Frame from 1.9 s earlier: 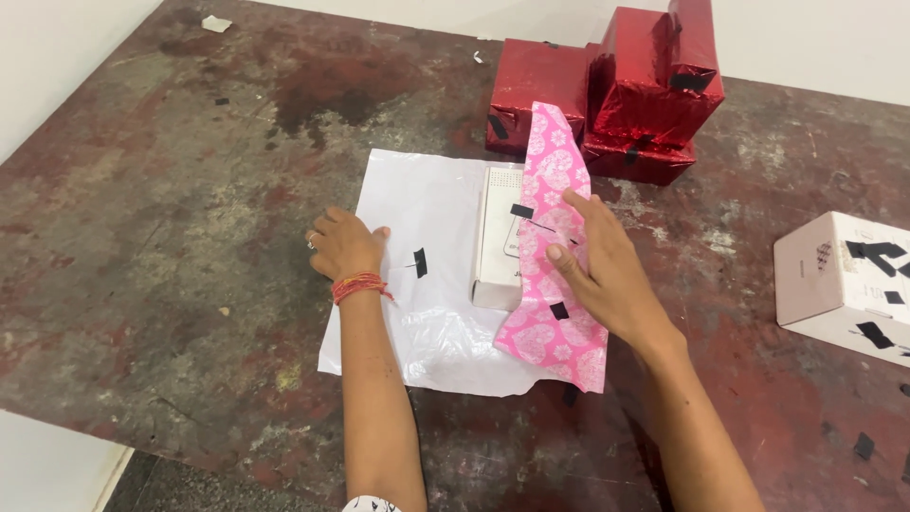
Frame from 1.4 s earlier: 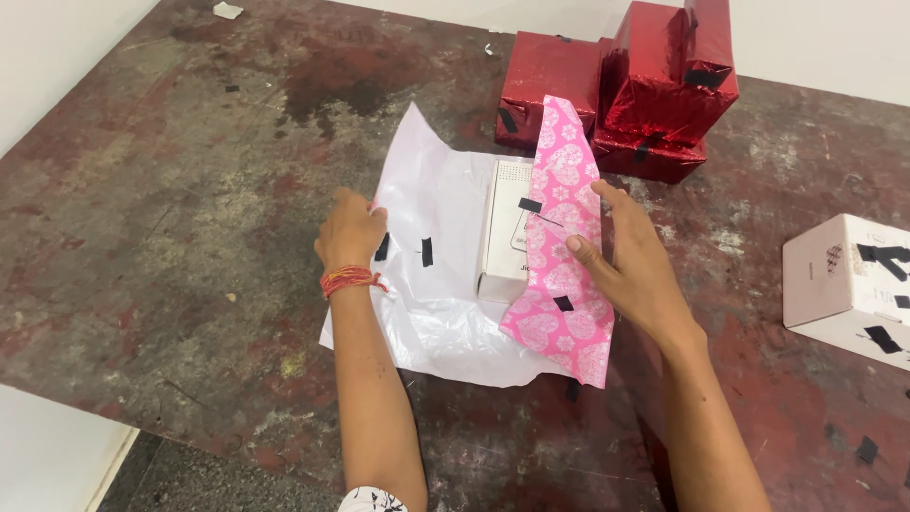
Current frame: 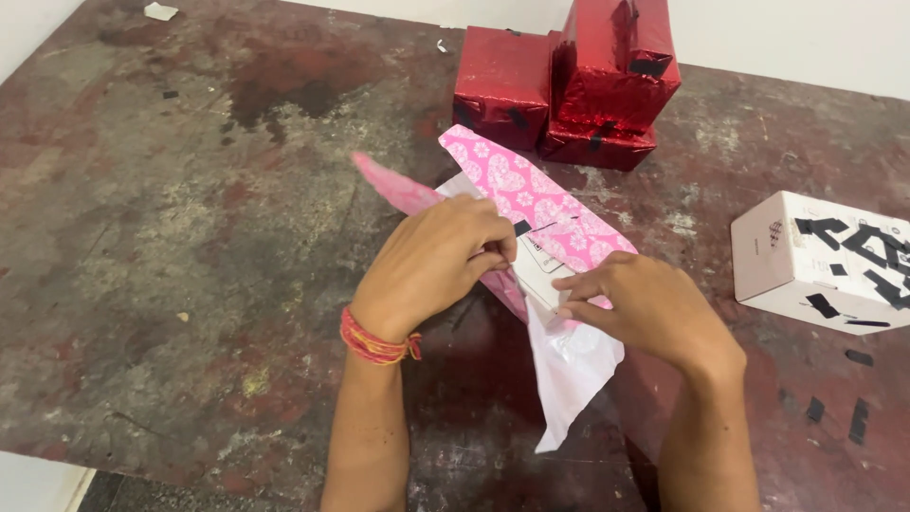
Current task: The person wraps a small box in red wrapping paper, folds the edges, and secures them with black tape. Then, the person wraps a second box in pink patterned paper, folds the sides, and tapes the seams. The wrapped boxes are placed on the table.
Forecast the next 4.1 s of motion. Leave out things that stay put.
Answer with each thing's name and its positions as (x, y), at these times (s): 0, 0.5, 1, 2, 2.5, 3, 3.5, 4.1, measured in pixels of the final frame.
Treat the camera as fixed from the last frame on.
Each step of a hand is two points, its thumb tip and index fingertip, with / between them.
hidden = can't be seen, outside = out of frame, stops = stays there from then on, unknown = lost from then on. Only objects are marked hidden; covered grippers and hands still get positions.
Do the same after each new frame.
pink heart-patterned wrapping paper: (519, 263) (522, 254) (542, 251) (540, 247) (538, 247) (546, 250) (536, 252) (524, 274)
small white product box: (535, 267) (550, 276) (571, 283) (569, 285) (563, 284) (563, 287) hidden hidden
left hand: (500, 262)/(496, 254) (526, 242)/(519, 232) (543, 213)/(535, 208) (547, 207)/(535, 202) (540, 207)/(528, 202) (540, 212)/(546, 196) (536, 220)/(536, 199) (548, 229)/(519, 216)
right hand: (562, 307)/(564, 294) (573, 285)/(556, 270) (623, 235)/(613, 211) (588, 338)/(602, 307) (653, 327)/(685, 353) (534, 362)/(595, 312) (565, 330)/(583, 301) (653, 275)/(651, 273)

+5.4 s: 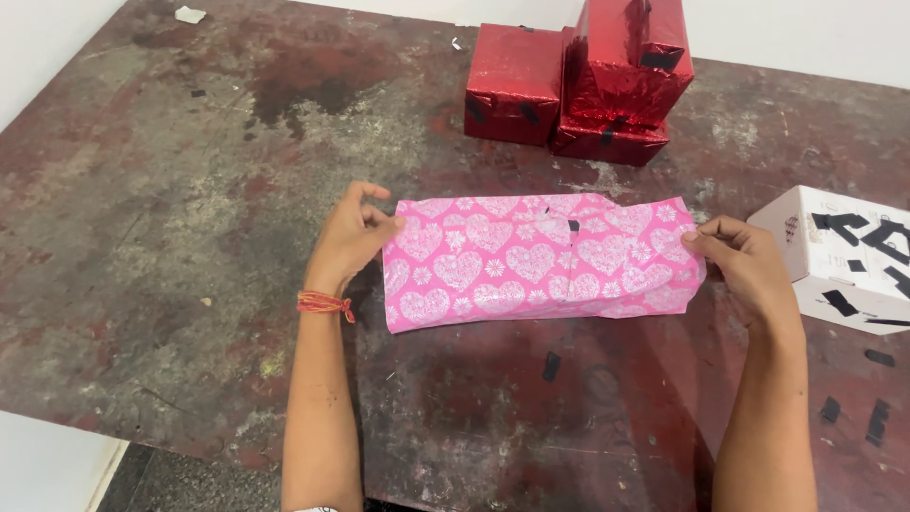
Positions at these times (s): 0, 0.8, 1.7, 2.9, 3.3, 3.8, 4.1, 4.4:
left hand: (399, 214)/(382, 194) (541, 236)/(525, 216) (535, 222)/(522, 203) (526, 224)/(532, 200) stops
right hand: (689, 239)/(687, 244) (684, 239)/(683, 243) (608, 237)/(628, 194) (663, 235)/(659, 223) (648, 247)/(630, 243) (730, 223)/(722, 220) (680, 237)/(697, 202) (849, 226)/(867, 214)

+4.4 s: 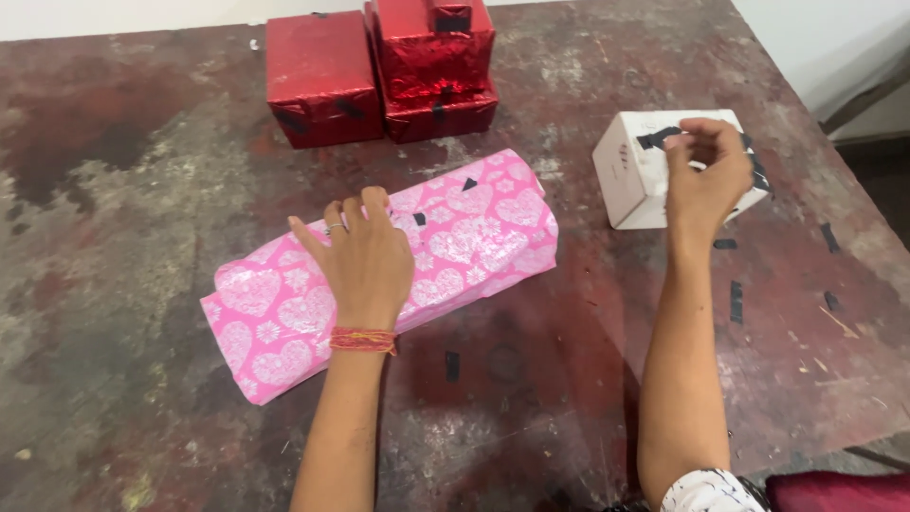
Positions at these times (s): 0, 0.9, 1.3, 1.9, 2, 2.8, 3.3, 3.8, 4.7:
strip of black tape: hidden (742, 140) (745, 141) (447, 194) (416, 208) (405, 221) (406, 220) (404, 221) (398, 225)
left hand: (384, 228)/(378, 202) (390, 234)/(379, 202) (389, 233)/(380, 203) (392, 219)/(374, 198) (395, 218)/(373, 199) (394, 216)/(375, 203) (392, 215)/(374, 205) (386, 213)/(366, 189) (368, 235)/(349, 250)
right hand: (674, 144)/(684, 130) (746, 139)/(750, 132) (760, 142)/(765, 135) (462, 187)/(464, 175) (430, 206)/(429, 193) (407, 220)/(412, 185) (409, 221)/(422, 177) (398, 203)/(409, 157) (481, 215)/(485, 172)

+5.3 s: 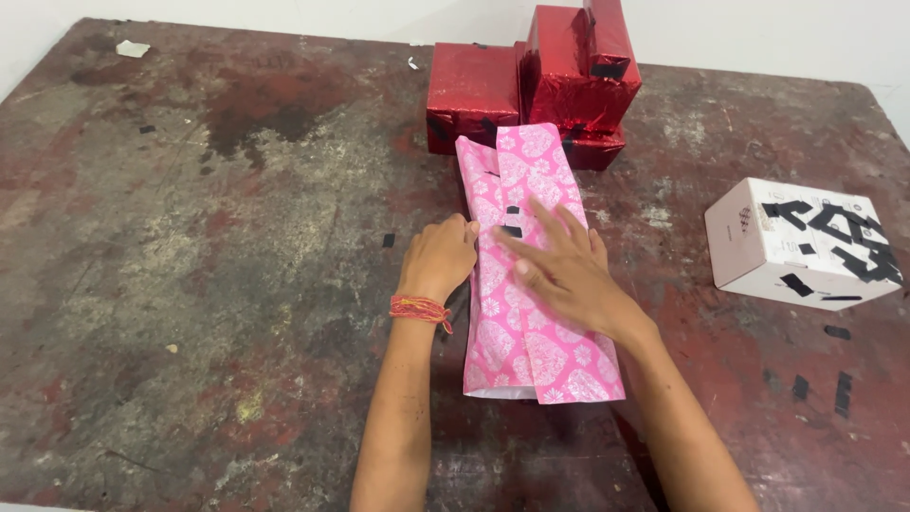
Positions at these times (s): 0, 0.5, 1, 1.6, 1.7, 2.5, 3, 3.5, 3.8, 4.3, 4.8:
pink heart-patterned wrapping paper: (529, 270) (534, 267) (534, 250) (553, 201) (557, 201) (551, 220) (564, 203) (564, 191) (564, 226) (576, 192) (557, 208)
small white product box: hidden hidden hidden (561, 157) (548, 166) (491, 208) (510, 193) (529, 179) (575, 188) (632, 140) (598, 149)
strip of black tape: (510, 230) (512, 229) (516, 228) (521, 231) hidden hidden hidden hidden hidden (525, 263) (511, 272)
left hand: (475, 222)/(460, 237) (505, 222)/(456, 235) (513, 226)/(479, 220) (517, 236)/(475, 144) (515, 243)/(444, 124) (389, 163)/(385, 155) (478, 190)/(439, 140) (384, 161)/(369, 131) (485, 229)/(454, 136) (548, 257)/(491, 133) (538, 259)/(492, 149)
right hand: (516, 264)/(499, 229) (567, 213)/(574, 181) (568, 215)/(581, 187) (571, 251)/(669, 146) (571, 247)/(666, 147) (584, 259)/(599, 176) (605, 239)/(584, 185) (592, 242)/(656, 151) (592, 256)/(644, 154) (590, 265)/(622, 170) (574, 273)/(587, 185)

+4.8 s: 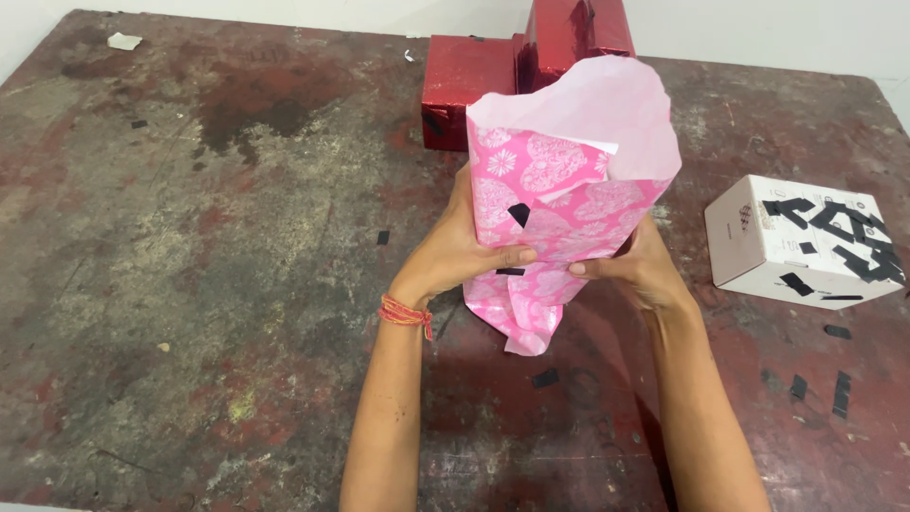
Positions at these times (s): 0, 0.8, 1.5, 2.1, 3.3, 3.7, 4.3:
pink heart-patterned wrapping paper: (557, 206) (553, 208) (527, 221) (548, 200) (547, 187) (554, 181) (561, 191)
small white product box: (600, 146) (572, 149) hidden hidden hidden hidden hidden
left hand: (537, 258)/(492, 146) (532, 258)/(486, 147) (534, 245)/(492, 148) (532, 222)/(483, 139) (568, 227)/(563, 217) (569, 230)/(565, 205) (545, 213)/(540, 150)
right hand: (574, 273)/(588, 183) (589, 211)/(673, 117) (542, 117)/(538, 63) (535, 267)/(534, 235) (644, 161)/(611, 156) (620, 187)/(607, 140) (583, 251)/(560, 225)

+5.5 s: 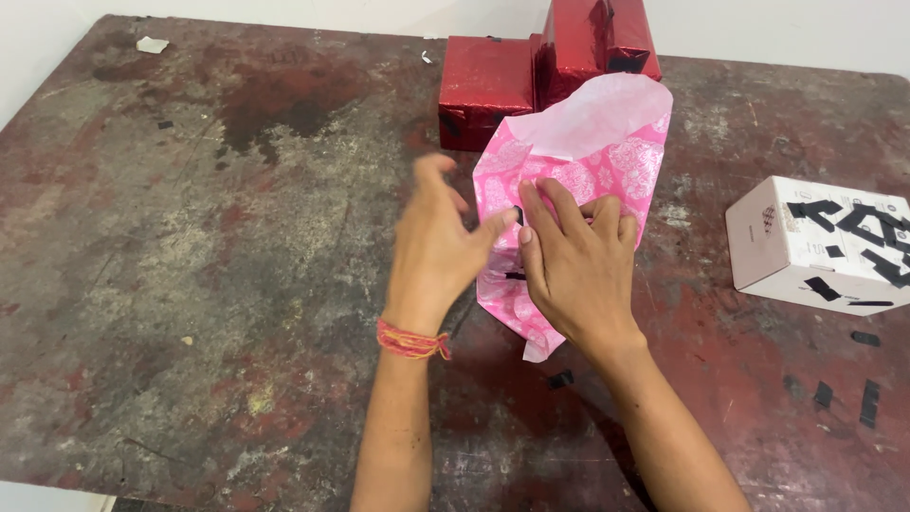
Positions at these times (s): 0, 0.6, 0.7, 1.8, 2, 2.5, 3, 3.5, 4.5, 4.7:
pink heart-patterned wrapping paper: (569, 178) (571, 179) (573, 179) (576, 172) (576, 168) (581, 173) (555, 196) (558, 209) (574, 211) (577, 213)
left hand: (499, 204)/(445, 160) (500, 185)/(477, 187) (508, 195)/(495, 185) (493, 188)/(501, 132) (490, 187)/(502, 155) (483, 179)/(477, 113) (483, 192)/(483, 183) (521, 211)/(519, 195) (530, 217)/(550, 211) (529, 222)/(553, 211)
right hand: (526, 229)/(527, 183) (526, 228)/(518, 185) (526, 226)/(519, 185) (528, 216)/(524, 160) (527, 215)/(528, 164) (523, 215)/(536, 146) (558, 218)/(541, 194) (586, 219)/(592, 144) (595, 169)/(609, 140) (605, 150)/(612, 115)

